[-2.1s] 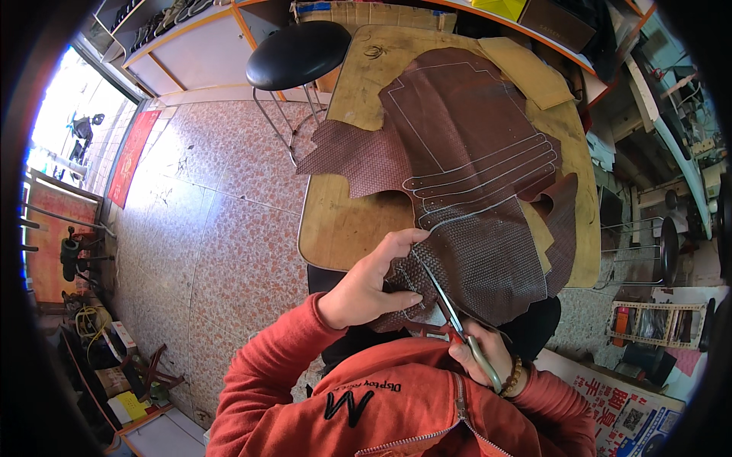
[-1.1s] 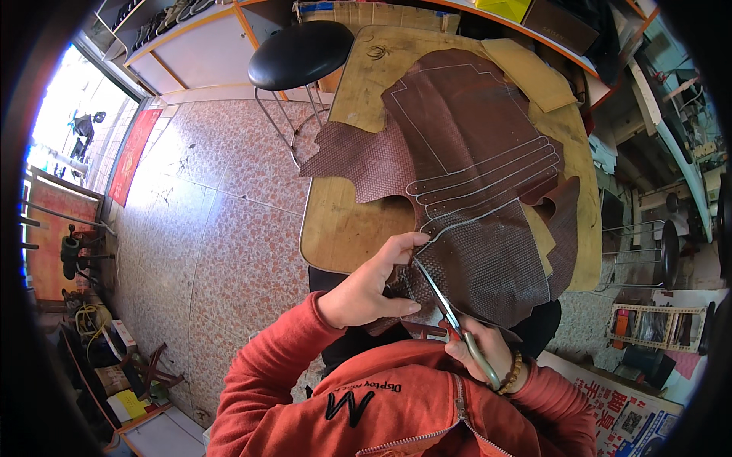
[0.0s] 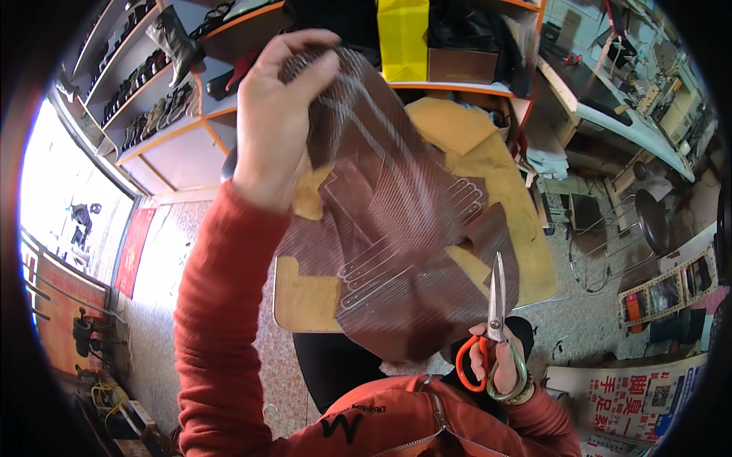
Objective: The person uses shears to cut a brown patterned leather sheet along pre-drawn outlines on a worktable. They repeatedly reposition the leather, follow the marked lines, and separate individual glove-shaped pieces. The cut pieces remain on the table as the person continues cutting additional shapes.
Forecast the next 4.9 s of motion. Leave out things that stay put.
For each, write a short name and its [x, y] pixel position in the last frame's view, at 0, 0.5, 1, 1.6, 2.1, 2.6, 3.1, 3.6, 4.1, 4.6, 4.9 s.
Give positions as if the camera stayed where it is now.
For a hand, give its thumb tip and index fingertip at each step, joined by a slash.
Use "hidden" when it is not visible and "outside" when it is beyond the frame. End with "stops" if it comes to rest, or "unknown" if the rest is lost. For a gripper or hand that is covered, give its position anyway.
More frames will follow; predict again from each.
metal shears with orange handle: [495, 328] [511, 323] [482, 336] [460, 337] [490, 293] [482, 245] [461, 309] [458, 197] [422, 175] [372, 163] [367, 167]
large brown patterned leather sheet: [395, 257] [395, 257] [397, 248] [363, 249] [364, 248] [366, 246] [360, 248] [359, 259] [339, 271] [336, 269] [331, 269]
small brown leather piece with strap outlines: [377, 137] [445, 173] stops
left hand: [334, 75]/[333, 53] [359, 338]/[352, 326] [359, 338]/[362, 326] [290, 318]/[290, 306] [294, 320]/[287, 302] [293, 323]/[285, 302] [279, 295]/[272, 276] [279, 328]/[278, 301] [259, 345]/[260, 322] [252, 340]/[252, 314] [241, 334]/[241, 309]
right hand: [508, 344]/[471, 330] [516, 330]/[495, 325] [478, 346]/[468, 338] [455, 350]/[450, 340] [487, 304]/[488, 272] [497, 233]/[482, 270] [470, 305]/[461, 321] [456, 216]/[462, 200] [431, 184]/[428, 170] [384, 174]/[379, 162] [379, 173]/[377, 163]

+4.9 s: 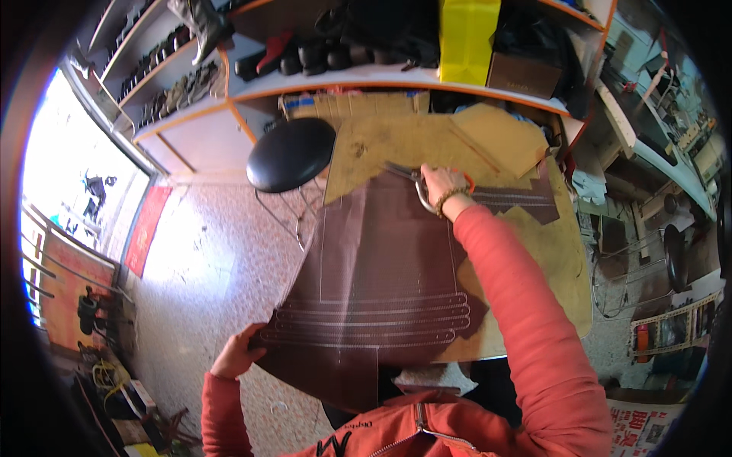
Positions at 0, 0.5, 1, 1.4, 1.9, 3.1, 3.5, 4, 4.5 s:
metal shears with orange handle: [417, 177] [411, 174] [402, 166] [596, 223] [533, 383] [490, 395] [472, 384] stops
large brown patterned leather sheet: [372, 291] [361, 285] [362, 285] [443, 276] [460, 299] [450, 286] [447, 281] stops
left hand: [266, 352]/[266, 326] [256, 348]/[256, 320] [243, 335]/[245, 307] [337, 205]/[340, 167] [403, 344]/[400, 319] [440, 371]/[456, 355] [437, 372]/[457, 358] unknown
right hand: [431, 185]/[428, 174] [427, 187]/[416, 171] [417, 179]/[410, 164] [588, 249]/[594, 225] [520, 398]/[526, 380] [486, 403]/[479, 400] [472, 391]/[463, 392] [472, 390]/[462, 388] [469, 389]/[464, 394]

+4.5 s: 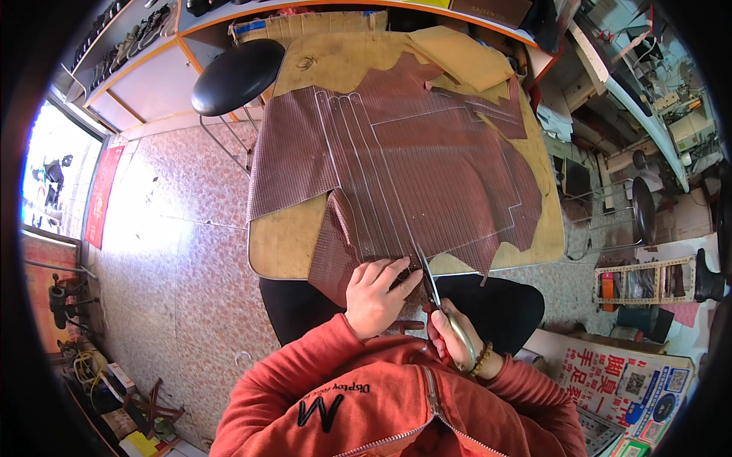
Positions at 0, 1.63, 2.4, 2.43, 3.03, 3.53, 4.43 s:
metal shears with orange handle: [438, 305] [436, 304] [436, 304] [436, 304] [437, 305] [438, 306] [433, 288]
right hand: [434, 309]/[429, 319] [435, 308]/[429, 322] [433, 311]/[431, 322] [433, 311]/[431, 323] [433, 312]/[429, 320] [431, 314]/[429, 322] [429, 294]/[426, 306]

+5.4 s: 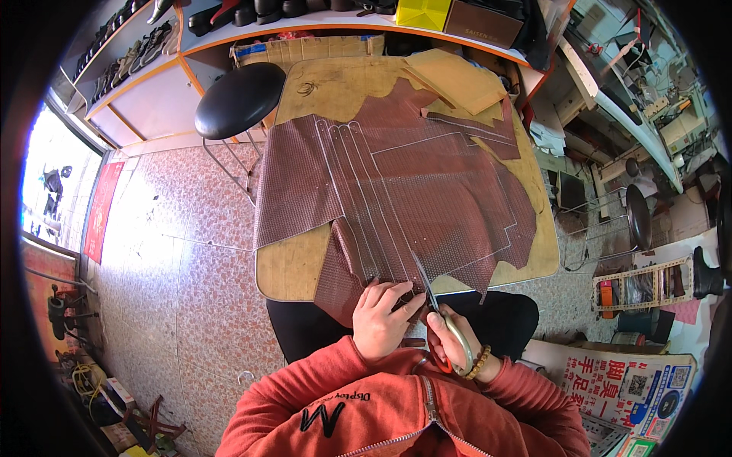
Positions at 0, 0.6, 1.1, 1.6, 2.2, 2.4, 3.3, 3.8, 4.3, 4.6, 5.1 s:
metal shears with orange handle: [435, 306] [434, 303] [432, 292] [431, 291] [432, 292] [431, 292] [428, 276] [428, 276] [426, 271] [422, 261] [423, 261]
right hand: [428, 315]/[429, 324] [428, 309]/[428, 322] [427, 294]/[428, 310] [427, 294]/[427, 312] [425, 296]/[424, 313] [426, 295]/[427, 311] [424, 279]/[425, 297] [423, 281]/[426, 299] [420, 273]/[423, 292] [420, 258]/[416, 281] [417, 261]/[418, 283]

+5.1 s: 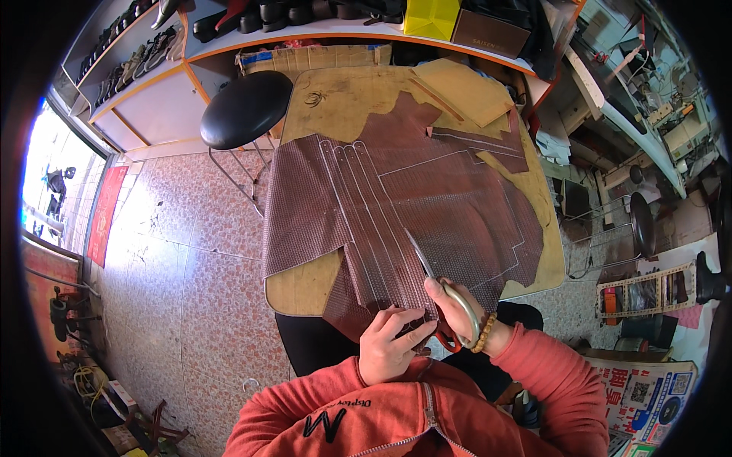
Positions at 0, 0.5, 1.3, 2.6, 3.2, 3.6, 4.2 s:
metal shears with orange handle: [433, 278] [434, 278] [426, 260] [429, 283] [431, 307] [426, 303] [420, 290]
large brown patterned leather sheet: [403, 223] [402, 223] [401, 223] [402, 230] [401, 239] stops
left hand: [421, 339]/[434, 323] [421, 340]/[433, 324] [413, 343]/[435, 324] [327, 299]/[331, 281] [399, 293]/[404, 259] [399, 294]/[392, 283] [396, 293]/[393, 284]
right hand: [428, 278]/[428, 298] [428, 279]/[430, 299] [424, 259]/[423, 284] [426, 284]/[424, 307] [426, 310]/[431, 330] [422, 308]/[429, 329] [416, 292]/[421, 313]

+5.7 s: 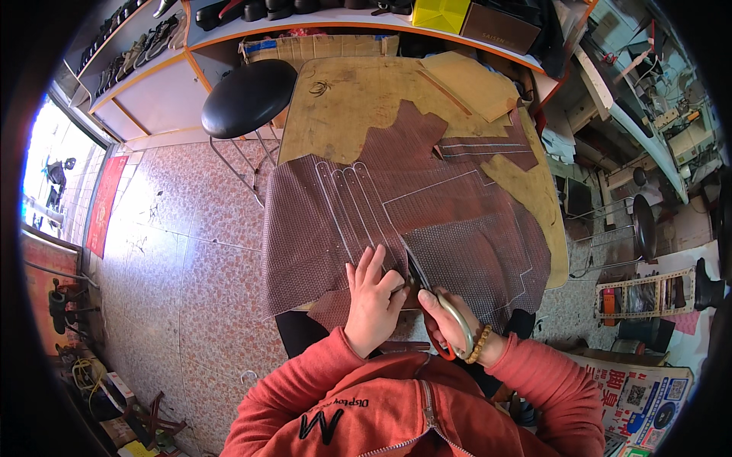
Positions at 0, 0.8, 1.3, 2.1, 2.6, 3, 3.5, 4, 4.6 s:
metal shears with orange handle: [427, 288] [423, 277] [421, 270] [422, 272] [415, 258] [416, 259] [415, 254] [411, 247] [417, 262]
right hand: [422, 291]/[428, 310] [419, 278]/[424, 304] [416, 273]/[423, 305] [416, 275]/[423, 301] [411, 258]/[417, 292] [411, 261]/[419, 289] [410, 257]/[416, 284] [405, 248]/[408, 276] [411, 268]/[417, 289]

